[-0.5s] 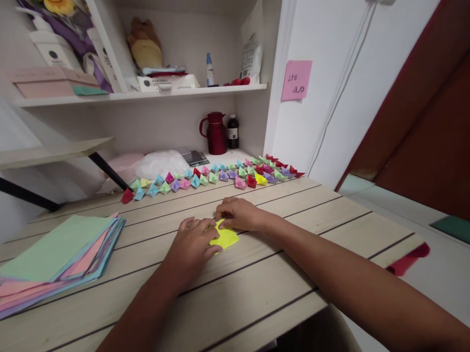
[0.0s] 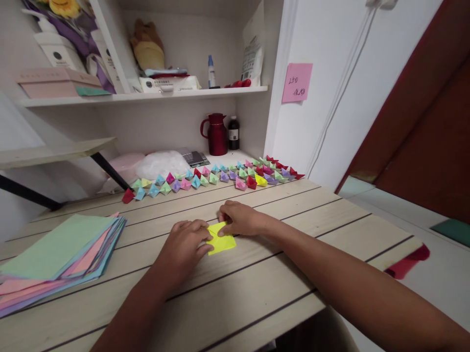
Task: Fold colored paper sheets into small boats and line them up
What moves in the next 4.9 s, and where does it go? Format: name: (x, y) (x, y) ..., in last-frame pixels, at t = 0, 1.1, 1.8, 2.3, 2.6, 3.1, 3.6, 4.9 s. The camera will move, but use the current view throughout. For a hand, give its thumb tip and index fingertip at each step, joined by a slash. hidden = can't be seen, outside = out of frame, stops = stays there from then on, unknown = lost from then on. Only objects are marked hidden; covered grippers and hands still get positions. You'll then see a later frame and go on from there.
yellow folded paper: (221, 239) (219, 235) (218, 222) (210, 224) (213, 229) (218, 225) (217, 224) (221, 226)
left hand: (209, 248)/(213, 245) (211, 234)/(207, 237) (211, 224)/(206, 230) (205, 228)/(204, 221) (206, 235)/(208, 231) (209, 234)/(211, 239) (210, 230)/(205, 236) (210, 230)/(220, 227)
right hand: (220, 237)/(222, 225) (216, 230)/(207, 218) (216, 234)/(210, 215) (212, 225)/(214, 223) (219, 230)/(212, 228) (225, 229)/(228, 227) (221, 226)/(225, 221) (240, 220)/(234, 220)

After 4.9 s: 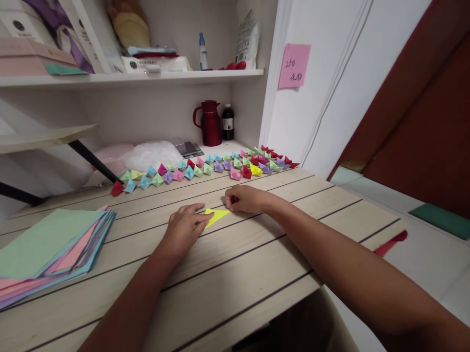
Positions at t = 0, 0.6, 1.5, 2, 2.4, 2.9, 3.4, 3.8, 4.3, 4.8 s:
yellow folded paper: (215, 216) (213, 218) (214, 217) (211, 216) (209, 218) (204, 220) (207, 196) (204, 200) (205, 206) (205, 210)
left hand: (204, 221)/(214, 218) (205, 222)/(215, 219) (215, 238)/(215, 216) (206, 219)/(212, 215) (205, 217)/(212, 217) (204, 212)/(210, 218) (187, 203)/(183, 195) (206, 210)/(198, 207) (199, 214)/(199, 208) (200, 212)/(199, 209)
right hand: (234, 209)/(229, 210) (226, 216)/(221, 206) (229, 221)/(217, 207) (221, 214)/(212, 211) (209, 223)/(207, 213) (206, 216)/(205, 213) (212, 200)/(211, 200) (210, 207)/(213, 205) (208, 209)/(211, 208) (206, 212)/(210, 213)

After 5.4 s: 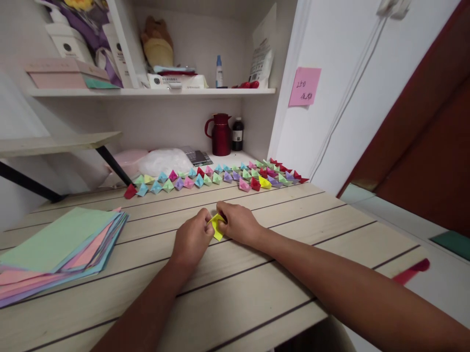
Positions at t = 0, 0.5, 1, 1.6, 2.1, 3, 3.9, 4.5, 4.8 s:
yellow folded paper: (217, 226) (217, 230) (219, 230) (220, 230) (221, 230) (221, 232) (223, 237) stops
left hand: (208, 226)/(209, 226) (202, 234)/(210, 234) (216, 241)/(214, 234) (215, 231)/(214, 234) (213, 224)/(207, 232) (211, 226)/(207, 230) (213, 241)/(214, 239) (212, 239)/(213, 225) (212, 239)/(214, 233)
right hand: (223, 223)/(221, 219) (228, 231)/(220, 226) (233, 235)/(222, 227) (226, 223)/(224, 223) (221, 221)/(225, 221) (222, 225)/(221, 219) (221, 229)/(224, 230) (220, 233)/(225, 230) (223, 235)/(227, 232)

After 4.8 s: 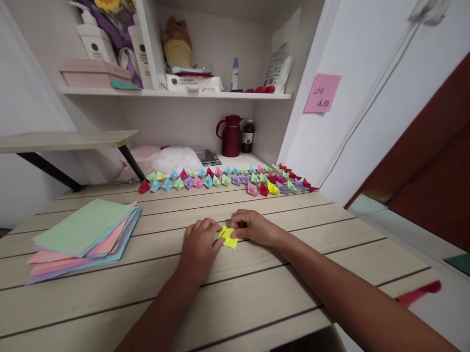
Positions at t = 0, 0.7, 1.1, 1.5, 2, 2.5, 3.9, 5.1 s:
left hand: (221, 239)/(222, 234) (220, 239)/(221, 236) (223, 239)/(223, 228) (224, 239)/(223, 226) (224, 238)/(223, 223) (223, 239)/(223, 238) (218, 240)/(233, 236) (205, 242)/(230, 238)
right hand: (231, 236)/(235, 234) (230, 236)/(235, 234) (233, 237)/(234, 233) (231, 239)/(222, 230) (227, 239)/(224, 236) (228, 235)/(231, 234) (234, 222)/(236, 221) (242, 233)/(242, 224)

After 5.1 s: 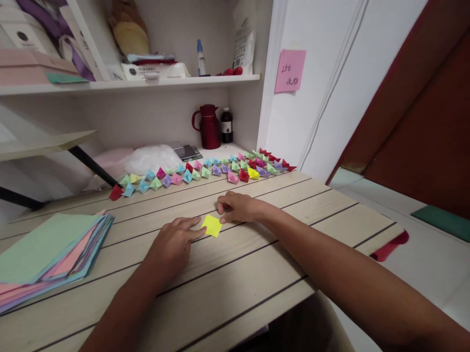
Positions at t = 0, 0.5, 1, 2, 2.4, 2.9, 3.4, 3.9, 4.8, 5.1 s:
yellow folded paper: (211, 226) (210, 224) (213, 224) (196, 212) (199, 211) (203, 212) (207, 222) (216, 226) (214, 223) (215, 222)
left hand: (183, 240)/(210, 232) (188, 238)/(211, 232) (191, 237)/(211, 230) (195, 215)/(197, 214) (192, 215)/(189, 201) (193, 217)/(198, 214) (196, 229)/(202, 230) (202, 231)/(210, 234) (208, 233)/(212, 229) (210, 233)/(214, 229)
right hand: (222, 224)/(222, 215) (211, 223)/(204, 213) (211, 221)/(212, 215) (199, 211)/(201, 213) (200, 210)/(201, 212) (203, 217)/(198, 202) (216, 224)/(206, 214) (222, 223)/(212, 227) (223, 222)/(216, 222) (224, 227)/(219, 224)

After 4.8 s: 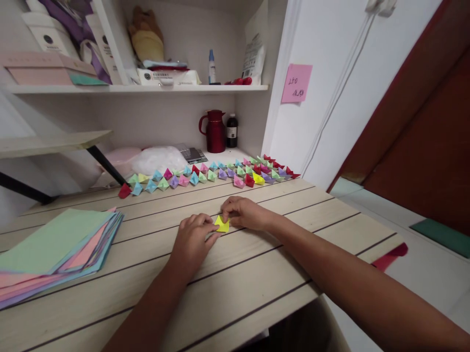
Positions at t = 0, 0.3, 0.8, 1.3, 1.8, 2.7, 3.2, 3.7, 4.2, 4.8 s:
left hand: (216, 235)/(220, 231) (218, 235)/(222, 231) (215, 226)/(218, 228) (215, 226)/(219, 222) (213, 219)/(212, 224) (212, 222)/(214, 217) (210, 228)/(227, 225) (202, 239)/(221, 224) (202, 237)/(219, 224) (214, 225)/(211, 217)
right hand: (230, 225)/(224, 224) (231, 229)/(227, 226) (227, 223)/(229, 220) (227, 219)/(227, 220) (224, 215)/(230, 217) (223, 215)/(217, 216) (224, 215)/(220, 216) (221, 219)/(221, 213) (229, 219)/(221, 216) (227, 220)/(221, 214)

